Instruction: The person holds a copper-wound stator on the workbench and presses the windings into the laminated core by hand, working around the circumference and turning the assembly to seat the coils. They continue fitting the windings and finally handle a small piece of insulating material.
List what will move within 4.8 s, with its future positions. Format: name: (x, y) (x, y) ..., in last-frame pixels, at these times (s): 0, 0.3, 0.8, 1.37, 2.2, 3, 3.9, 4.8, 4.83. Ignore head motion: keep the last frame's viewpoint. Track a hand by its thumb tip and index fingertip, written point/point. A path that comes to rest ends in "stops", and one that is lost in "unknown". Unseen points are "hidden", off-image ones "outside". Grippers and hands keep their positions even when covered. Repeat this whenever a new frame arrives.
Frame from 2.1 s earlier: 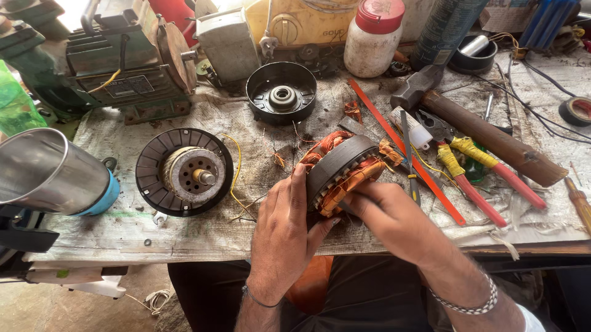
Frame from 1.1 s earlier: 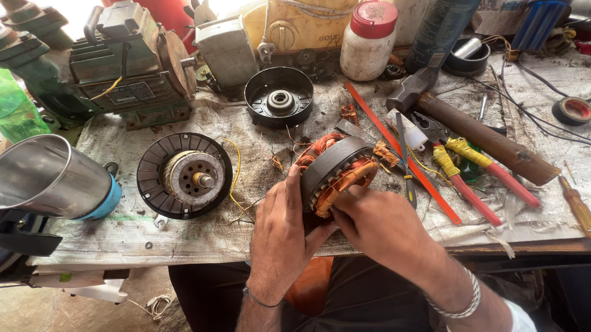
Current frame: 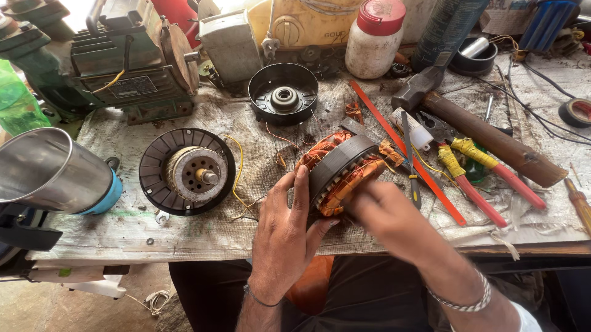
right hand: (353, 202)/(337, 203) (349, 199)/(328, 192) (354, 189)/(338, 192) (353, 214)/(350, 203) (355, 202)/(339, 197) (357, 189)/(341, 188) (348, 220)/(349, 216) (347, 211)/(360, 207) (345, 211)/(356, 210)

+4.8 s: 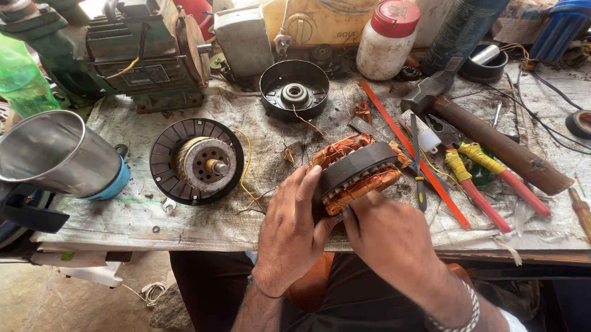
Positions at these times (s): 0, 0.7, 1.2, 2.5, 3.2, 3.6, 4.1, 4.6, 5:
copper-wound stator: (356, 172) (349, 169) stops
dark folded strip of sheet material: (348, 210) (354, 215) (349, 206) hidden (361, 216) (353, 216) (366, 213) (351, 216) (357, 219)
left hand: (330, 220)/(311, 168) (334, 217)/(301, 171) (336, 217)/(290, 166) (335, 216)/(295, 177) stops
right hand: (348, 211)/(359, 210) (353, 199)/(338, 204) (348, 213)/(357, 209) (352, 211)/(343, 207) (356, 210)/(346, 202) (349, 209)/(336, 205) (349, 207)/(339, 207) (350, 202)/(335, 204) (357, 194)/(337, 193)

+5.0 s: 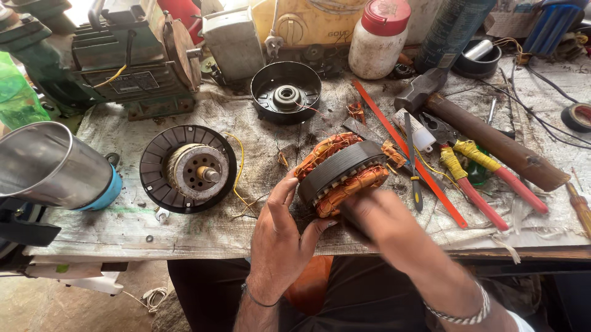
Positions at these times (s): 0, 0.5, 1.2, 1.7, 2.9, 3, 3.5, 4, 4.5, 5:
dark folded strip of sheet material: (355, 219) (349, 212) (348, 223) (351, 223) (349, 222) (349, 222) (369, 215) (353, 214) (340, 213) (368, 216)
left hand: (328, 219)/(293, 181) (331, 220)/(294, 178) (329, 220)/(298, 178) (331, 220)/(300, 181) (331, 218)/(303, 169) (330, 219)/(303, 169) (332, 220)/(302, 169) (330, 220)/(301, 168) (332, 223)/(307, 169) (334, 221)/(309, 168)
right hand: (353, 195)/(334, 195) (341, 217)/(342, 214) (349, 213)/(339, 209) (355, 224)/(349, 208) (351, 221)/(356, 219) (353, 215)/(343, 206) (345, 215)/(339, 212) (345, 229)/(343, 213) (352, 219)/(363, 220) (357, 195)/(342, 199)

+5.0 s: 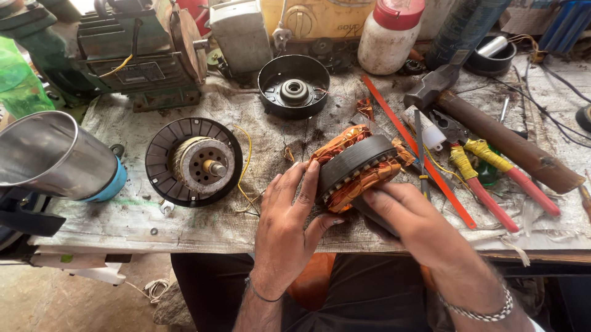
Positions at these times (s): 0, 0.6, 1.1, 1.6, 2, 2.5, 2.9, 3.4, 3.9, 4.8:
dark folded strip of sheet material: (373, 214) (367, 220) (354, 215) (342, 211) (354, 203) (360, 202) (376, 217) stops
left hand: (338, 218)/(315, 164) (333, 218)/(311, 164) (332, 218)/(307, 163) (332, 217)/(308, 163) (336, 225)/(310, 163) (339, 217)/(303, 170) (335, 215)/(303, 175) (337, 215)/(307, 172) stops
right hand: (363, 192)/(347, 196) (360, 207)/(359, 198) (355, 220)/(352, 211) (348, 215)/(355, 211) (354, 207)/(360, 207) (360, 206)/(364, 207) (371, 189)/(354, 204) (375, 185)/(351, 196) (371, 190)/(356, 206) (369, 186)/(349, 190)

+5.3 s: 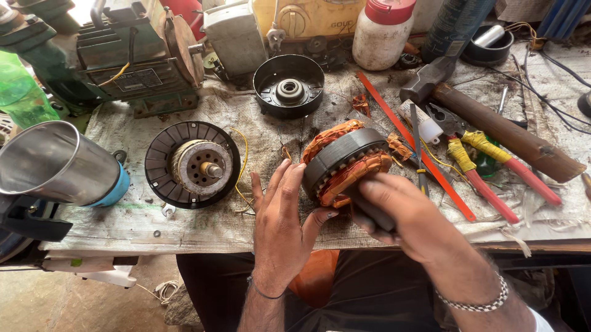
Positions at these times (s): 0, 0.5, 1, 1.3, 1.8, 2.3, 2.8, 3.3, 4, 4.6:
dark folded strip of sheet material: (371, 208) (352, 210) (341, 206) (353, 212) (351, 208) (345, 207) (373, 210) (374, 207) (365, 217) (346, 203)
right hand: (366, 183)/(346, 190) (355, 213)/(352, 205) (355, 220)/(349, 208) (346, 203)/(340, 192) (352, 211)/(353, 209) (349, 214)/(346, 205) (364, 186)/(351, 205) (373, 179)/(350, 190) (362, 202)/(355, 206) (360, 215)/(351, 203)

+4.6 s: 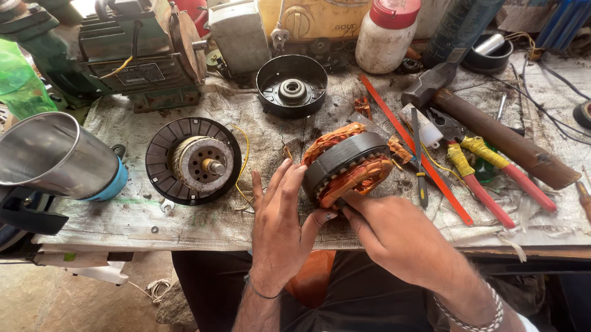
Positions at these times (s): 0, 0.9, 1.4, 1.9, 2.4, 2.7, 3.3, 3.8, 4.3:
copper-wound stator: (347, 165) (351, 166) (353, 166) (354, 168) (366, 168) (364, 169) (372, 175) stops
dark folded strip of sheet material: (344, 205) (357, 200) (357, 217) (352, 208) (364, 216) (372, 221) (377, 221) (375, 233) (387, 224)
left hand: (331, 213)/(303, 167) (332, 213)/(305, 168) (333, 215)/(306, 166) (332, 214)/(308, 166) (343, 219)/(325, 161) (342, 219)/(320, 160) (349, 225)/(332, 167) stops
right hand: (358, 217)/(349, 205) (355, 223)/(363, 211) (355, 200)/(342, 198) (345, 211)/(356, 212) (362, 203)/(348, 194) (370, 203)/(357, 203) (376, 224)/(376, 215) (377, 219)/(363, 210) (380, 192)/(365, 196)

